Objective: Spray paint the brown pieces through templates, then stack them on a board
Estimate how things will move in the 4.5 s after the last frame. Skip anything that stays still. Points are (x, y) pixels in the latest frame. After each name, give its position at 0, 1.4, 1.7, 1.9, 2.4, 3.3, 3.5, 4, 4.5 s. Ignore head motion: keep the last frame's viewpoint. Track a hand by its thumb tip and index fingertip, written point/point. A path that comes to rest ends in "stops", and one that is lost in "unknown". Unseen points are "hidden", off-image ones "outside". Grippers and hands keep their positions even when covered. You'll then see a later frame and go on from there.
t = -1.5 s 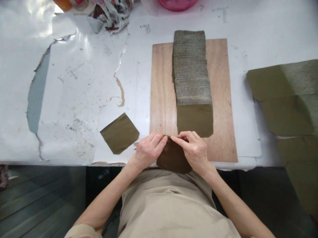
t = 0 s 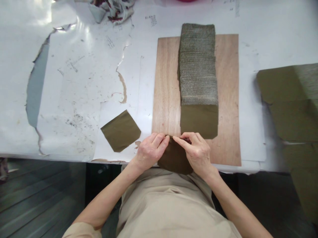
brown fabric pocket piece: (175, 157) (181, 159) (182, 159) (182, 158) (183, 158) (185, 159) stops
left hand: (164, 142)/(169, 138) (169, 147)/(178, 138) (170, 147)/(178, 138) (170, 148)/(177, 138) (171, 147)/(177, 139) (174, 149)/(186, 141) (174, 149)/(186, 141) (176, 149)/(189, 141) (177, 149)/(191, 142)
right hand: (183, 142)/(174, 138) (187, 142)/(179, 140) (195, 144)/(187, 142) (196, 145)/(188, 142) (197, 145)/(189, 143) (204, 147)/(196, 144) (205, 147)/(196, 143) (205, 148)/(196, 146) (204, 148)/(198, 143)

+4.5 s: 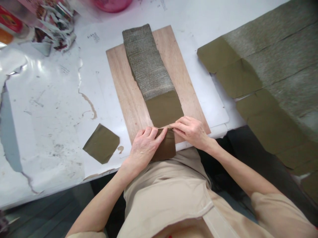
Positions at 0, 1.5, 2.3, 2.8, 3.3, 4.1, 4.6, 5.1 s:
brown fabric pocket piece: (164, 145) (164, 146) (164, 146) (158, 145) (157, 146) (106, 149) (103, 143) (103, 143)
left hand: (155, 139)/(165, 128) (157, 138)/(167, 128) (156, 138)/(166, 128) (142, 141)/(145, 133) (142, 142)/(143, 136) (91, 144)/(98, 143) (89, 138)/(93, 137) (91, 138)/(93, 137)
right hand: (175, 129)/(170, 127) (175, 130)/(172, 130) (179, 129)/(171, 127) (179, 129)/(173, 128) (170, 131)/(171, 132) (161, 133)/(163, 129) stops

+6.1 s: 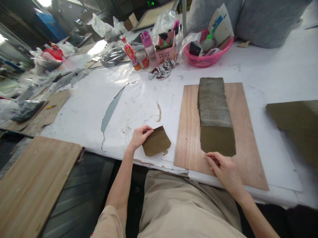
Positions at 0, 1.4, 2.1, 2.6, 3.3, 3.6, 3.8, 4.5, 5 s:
brown fabric pocket piece: (157, 141) (161, 134) stops
brown fabric pocket piece: (218, 141) (218, 141) (219, 137) (271, 134) (204, 161) (202, 164) (201, 164) (200, 165) (200, 167)
left hand: (153, 131)/(153, 132) (159, 126)/(157, 124) (199, 148)/(205, 147) (207, 149)/(210, 141) (196, 160)/(196, 161) (194, 163)/(196, 163) (193, 165)/(197, 166) (193, 151)/(194, 148) (190, 149)/(193, 149)
right hand: (208, 157)/(207, 158) (216, 157)/(213, 155) (224, 149)/(220, 149) (293, 151)/(293, 152) (202, 177)/(201, 180) (208, 164)/(206, 163) (207, 154)/(207, 149) (205, 154)/(205, 153) (212, 155)/(205, 153)

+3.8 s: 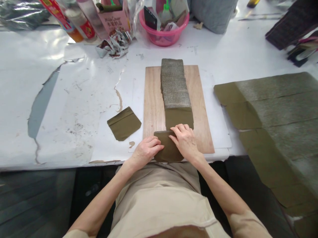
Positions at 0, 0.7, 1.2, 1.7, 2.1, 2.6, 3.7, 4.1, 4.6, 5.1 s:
left hand: (160, 149)/(164, 148) (159, 136)/(160, 133) (157, 135)/(159, 134) (157, 135)/(159, 135) (157, 136)/(159, 135) (155, 137)/(158, 136) (154, 137)/(159, 135) (155, 137)/(160, 135) (155, 137)/(162, 134) (154, 137)/(165, 134)
right hand: (172, 135)/(172, 131) (170, 136)/(171, 135) (175, 135)/(170, 135) (176, 136)/(170, 136) (176, 136)/(170, 135) (176, 137)/(169, 136) (175, 136)/(168, 134) (176, 136)/(168, 134) (178, 137)/(172, 136) (179, 136)/(174, 135)

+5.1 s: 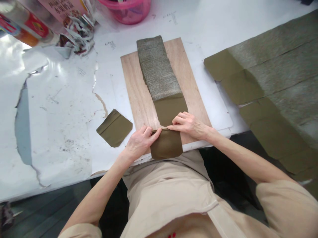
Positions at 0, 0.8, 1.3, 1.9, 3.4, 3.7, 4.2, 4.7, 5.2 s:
brown fabric pocket piece: (166, 143) (166, 144) (166, 144) (166, 143) (171, 144) (171, 145) (172, 145) (173, 145) (169, 145)
left hand: (150, 135)/(160, 129) (151, 136)/(159, 130) (148, 136)/(154, 132) (148, 136)/(153, 132) (161, 136)/(167, 129) (161, 136)/(168, 129) (162, 136)/(171, 128) (163, 135)/(176, 128) (159, 140)/(165, 135)
right hand: (174, 128)/(169, 128) (178, 129)/(172, 129) (178, 129)/(172, 129) (178, 129)/(172, 129) (181, 127)/(176, 128) (180, 127)/(177, 127) (182, 129)/(178, 130) (186, 128)/(179, 128) (177, 130)/(176, 127)

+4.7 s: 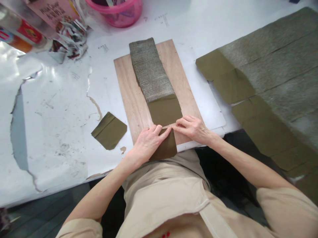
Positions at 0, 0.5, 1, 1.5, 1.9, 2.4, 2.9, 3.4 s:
brown fabric pocket piece: (165, 145) (161, 146) (157, 148) (122, 146) (105, 134) (107, 132) (97, 134) (97, 134)
left hand: (157, 136)/(170, 128) (153, 141)/(159, 136) (148, 139)/(149, 132) (123, 133)/(127, 134) (99, 126)/(102, 125) (99, 123)/(99, 121) (130, 127)/(133, 125) (151, 125)/(154, 122)
right hand: (179, 128)/(173, 129) (171, 131)/(170, 128) (167, 132)/(170, 133) (172, 121)/(172, 122) (170, 122)/(170, 122) (170, 122)/(170, 122) (166, 121)/(163, 123) (172, 116)/(167, 117)

